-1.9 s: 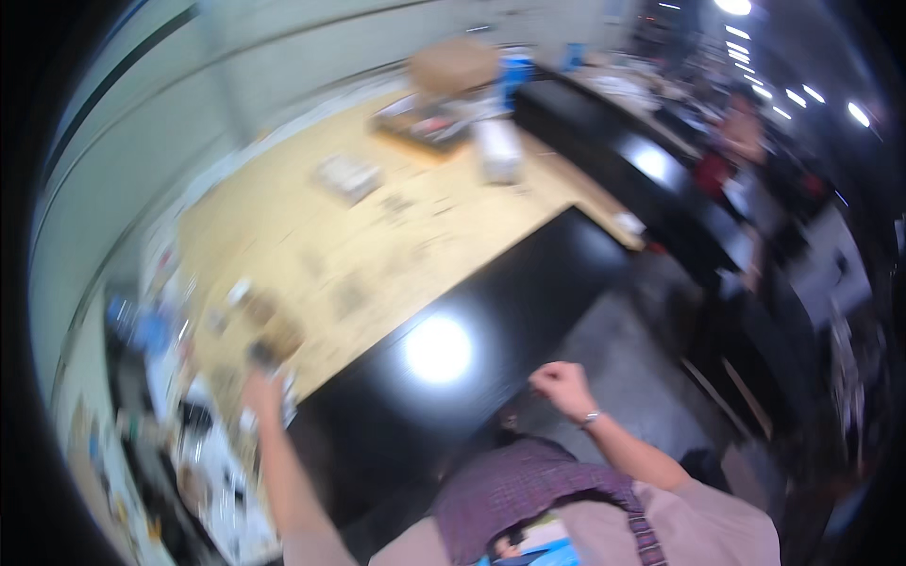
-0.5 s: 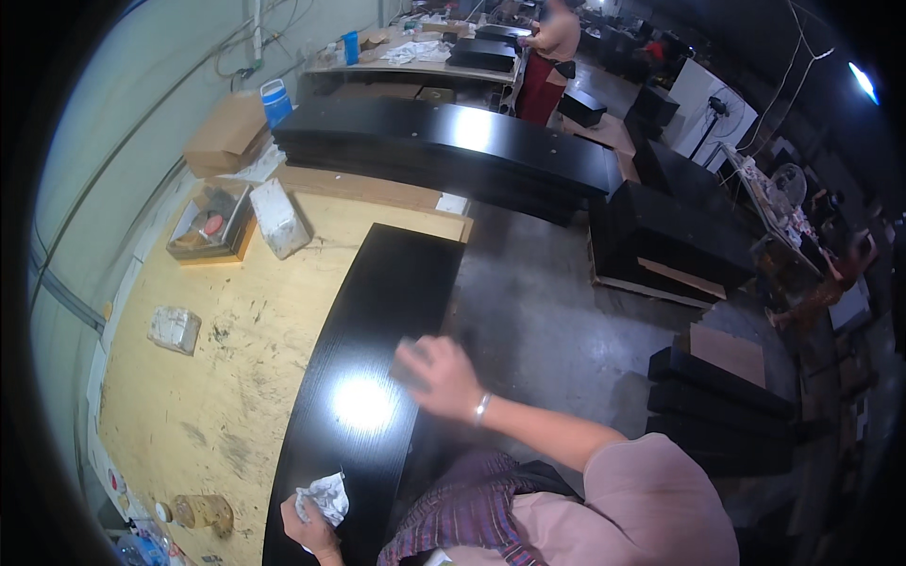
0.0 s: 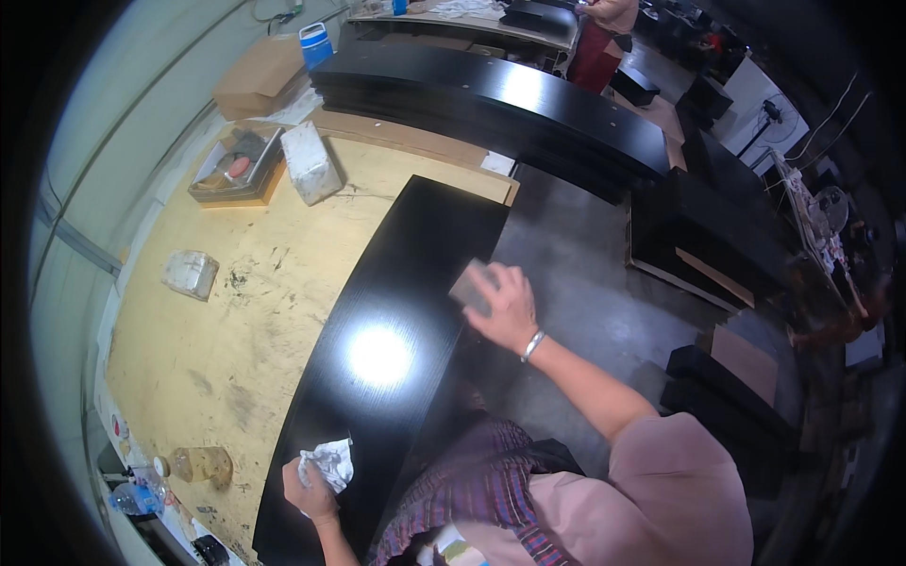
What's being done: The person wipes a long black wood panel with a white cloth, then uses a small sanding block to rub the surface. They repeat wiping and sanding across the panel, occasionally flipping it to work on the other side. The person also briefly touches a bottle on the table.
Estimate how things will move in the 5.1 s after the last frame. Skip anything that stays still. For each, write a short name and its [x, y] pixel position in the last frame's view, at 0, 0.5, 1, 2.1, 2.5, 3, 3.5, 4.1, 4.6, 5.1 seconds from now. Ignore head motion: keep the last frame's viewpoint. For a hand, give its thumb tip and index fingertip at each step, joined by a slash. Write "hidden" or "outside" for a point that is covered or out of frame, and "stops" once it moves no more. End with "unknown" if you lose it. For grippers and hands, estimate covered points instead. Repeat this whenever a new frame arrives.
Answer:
white cloth: [328, 464] [329, 459] [326, 462] outside outside outside outside outside [292, 536] [303, 461]
flat gray-brown sanding block: [474, 286] [508, 205] [431, 338] [381, 514] outside [234, 516] stops
small gray block with black face: hidden hidden hidden outside outside outside outside outside [403, 503] [462, 361]
left hand: [307, 464]/[303, 460] [307, 459]/[300, 458] [306, 462]/[298, 462] [286, 512]/[280, 511] [269, 555]/[254, 546] outside outside outside/[282, 555] [296, 507]/[262, 490] [299, 459]/[274, 447]
right hand: [466, 320]/[463, 281] [503, 221]/[509, 190] [441, 355]/[425, 314] [376, 550]/[353, 535] outside [247, 560]/[217, 544] outside outside/[310, 560] [399, 497]/[396, 481] [454, 368]/[461, 351]

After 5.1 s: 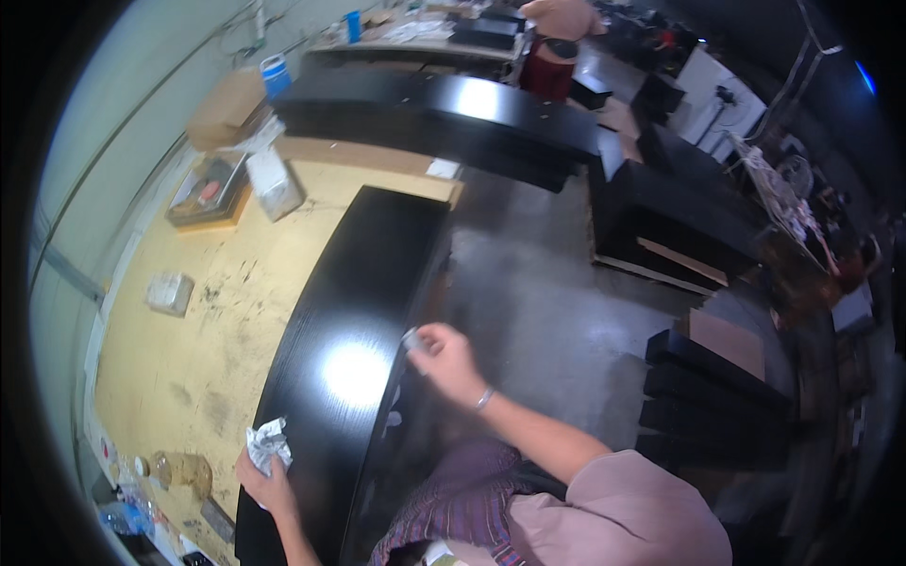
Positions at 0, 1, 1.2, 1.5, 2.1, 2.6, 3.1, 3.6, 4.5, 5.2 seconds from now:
white cloth: [268, 444] [267, 432] [266, 431] [266, 429] [262, 437] outside outside hidden [335, 515] [320, 482]
small gray block with black face: [413, 342] [470, 205] [469, 195] [449, 254] [378, 443] [374, 464] outside outside outside outside
left hand: [272, 459]/[248, 447] [273, 470]/[251, 461] [272, 470]/[251, 461] [275, 470]/[252, 462] [277, 459]/[254, 448] outside outside outside outside [264, 552]/[262, 543]
right hand: [409, 352]/[415, 337] [465, 211]/[468, 205] [465, 201]/[468, 192] [447, 253]/[446, 241] [386, 440]/[375, 428] [374, 469]/[367, 457] outside outside [376, 465]/[363, 448] [384, 450]/[352, 441]

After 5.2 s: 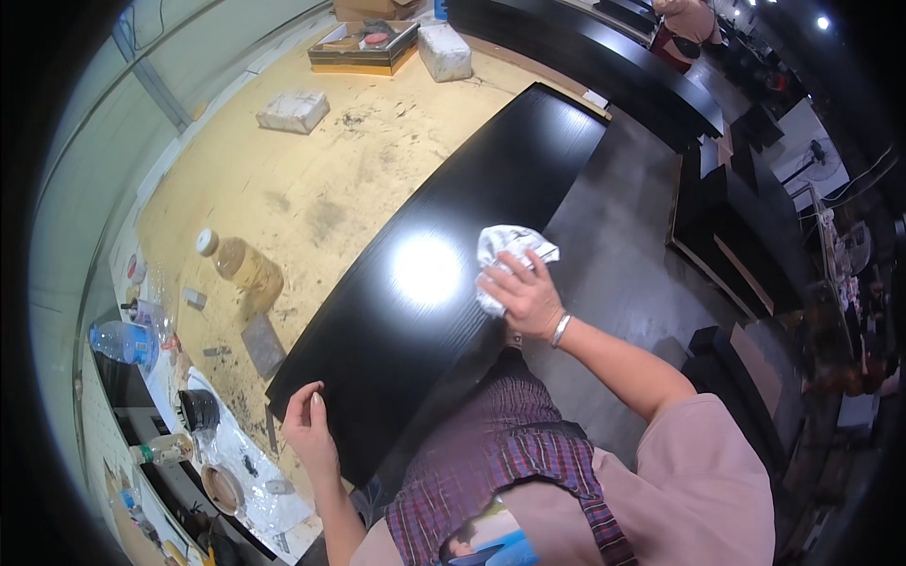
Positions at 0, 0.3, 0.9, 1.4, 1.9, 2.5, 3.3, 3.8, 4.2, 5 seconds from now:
long black wood panel: [439, 276] [439, 276] [439, 276] [439, 276] [439, 276] [439, 276] [449, 283] [477, 253] [514, 249] [523, 255]
white cloth: [510, 263] [585, 164] [483, 176] [552, 109] [470, 175] [417, 232] [511, 322] [576, 306] [530, 287] [457, 203]
left hand: [316, 394]/[318, 383] [358, 327]/[361, 318] [414, 251]/[399, 237] [410, 234]/[385, 228] [479, 181]/[454, 151] [420, 239]/[394, 220] [496, 304]/[499, 285] [567, 289]/[577, 301] [521, 266]/[497, 253] [466, 216]/[444, 196]
right hand: [507, 299]/[482, 280] [583, 188]/[565, 170] [497, 206]/[481, 201] [560, 134]/[548, 106] [555, 197]/[527, 170] [565, 202]/[540, 184] [630, 154]/[627, 135] [642, 112]/[651, 114] [637, 144]/[652, 146] [643, 141]/[660, 145]

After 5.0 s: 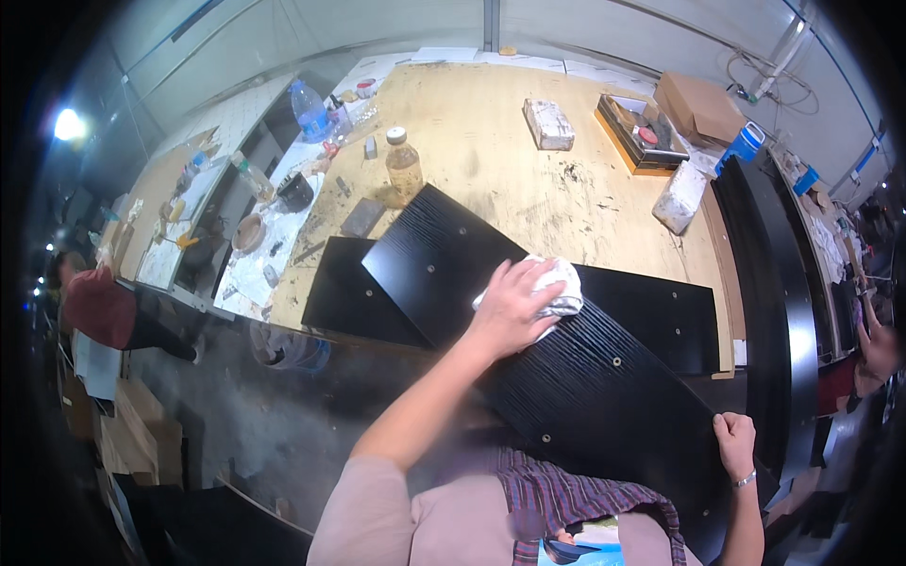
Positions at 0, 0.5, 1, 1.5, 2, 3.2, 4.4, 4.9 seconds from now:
long black wood panel: [573, 389] [572, 377] [576, 380] [595, 336] [605, 326] [696, 345] [781, 304] [780, 353]
white cloth: [539, 289] [389, 376] [472, 313] [575, 449] [542, 316] [639, 364] [745, 276] [761, 233]
left hand: [535, 303]/[537, 275] [390, 353]/[392, 354] [478, 299]/[479, 270] [566, 447]/[581, 441] [544, 359]/[555, 327] [653, 332]/[649, 336] [762, 259]/[757, 265] [783, 210]/[779, 211]
right hand: [715, 414]/[724, 433] [728, 396]/[731, 414] [721, 401]/[723, 419] [744, 332]/[748, 351] [755, 321]/[759, 334] [782, 412]/[773, 435] [814, 371]/[811, 383] [808, 458]/[807, 455]

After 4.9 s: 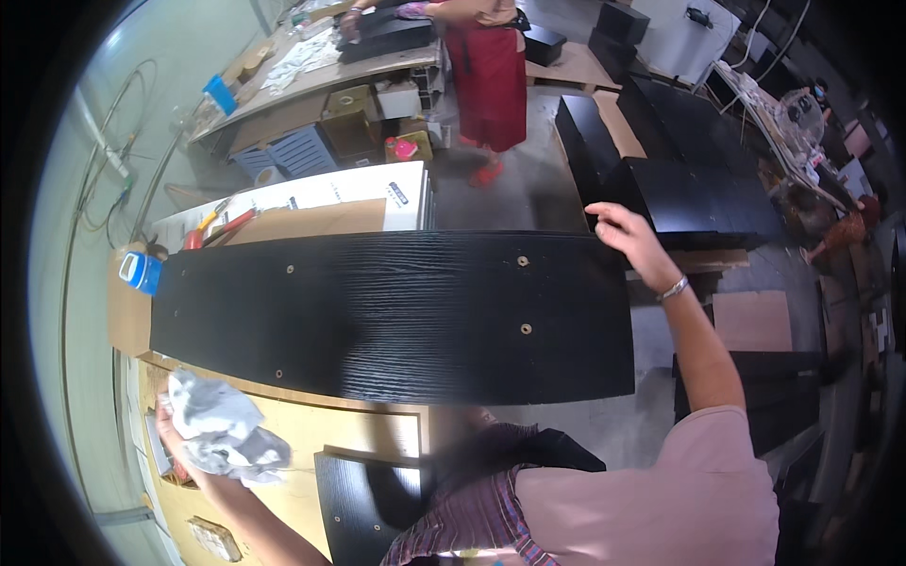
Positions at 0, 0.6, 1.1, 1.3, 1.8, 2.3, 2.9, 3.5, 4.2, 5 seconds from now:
long black wood panel: [389, 318] [389, 316] [386, 311] [382, 308] [368, 301] [271, 313] stops
white cloth: [222, 426] [627, 458] [603, 455] [513, 439] [631, 469] [369, 449] [364, 468] [373, 491] [422, 514] [346, 486]
left hand: [176, 379]/[181, 367] [592, 450]/[634, 440] [578, 453]/[612, 431] [481, 432]/[496, 396] [592, 473]/[632, 448] [346, 456]/[331, 427] [344, 480]/[331, 456] [396, 506]/[364, 490] [419, 532]/[402, 519] [376, 491]/[355, 482]
right hand: [594, 224]/[585, 213] [620, 226]/[592, 211] [607, 230]/[585, 213] [615, 246]/[593, 227] [611, 243]/[586, 224] [583, 349]/[590, 317] [593, 373]/[586, 365] [376, 457]/[360, 450] [379, 452]/[360, 431] [386, 429]/[372, 426]

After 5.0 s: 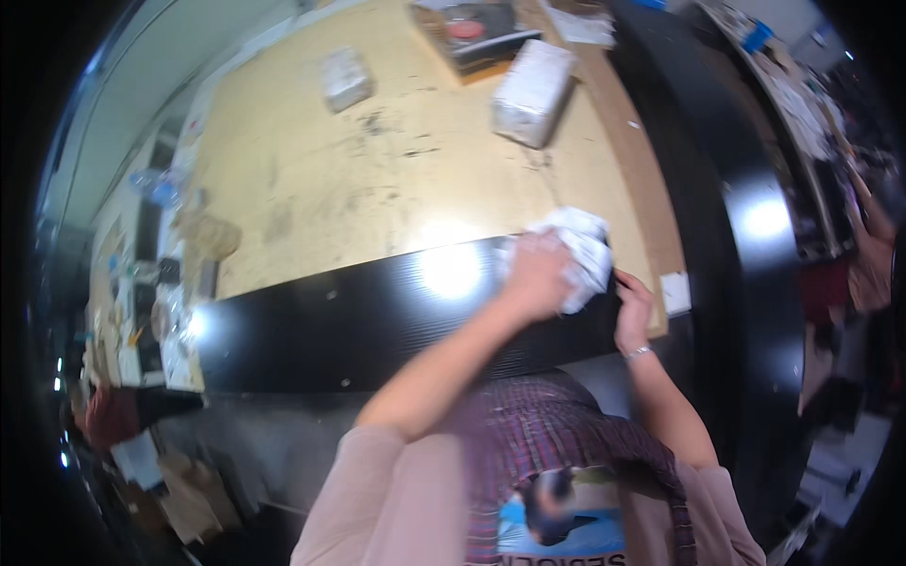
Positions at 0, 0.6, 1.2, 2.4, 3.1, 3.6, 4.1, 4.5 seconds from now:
white cloth: [569, 256] [252, 370] [213, 323] [304, 366] [331, 337] [201, 396] [247, 350] [253, 351]
left hand: [576, 294]/[579, 268] [268, 395]/[259, 377] [220, 336]/[211, 326] [298, 396]/[290, 375] [350, 360]/[341, 339] [205, 399]/[194, 391] [266, 366]/[257, 349] [258, 368]/[244, 343]
right hand: [620, 289]/[615, 272] [627, 269]/[631, 271] [641, 266]/[652, 265] [451, 385]/[435, 343] [467, 374]/[437, 354] [447, 379]/[430, 346] [240, 315]/[231, 302] [253, 311]/[254, 300]

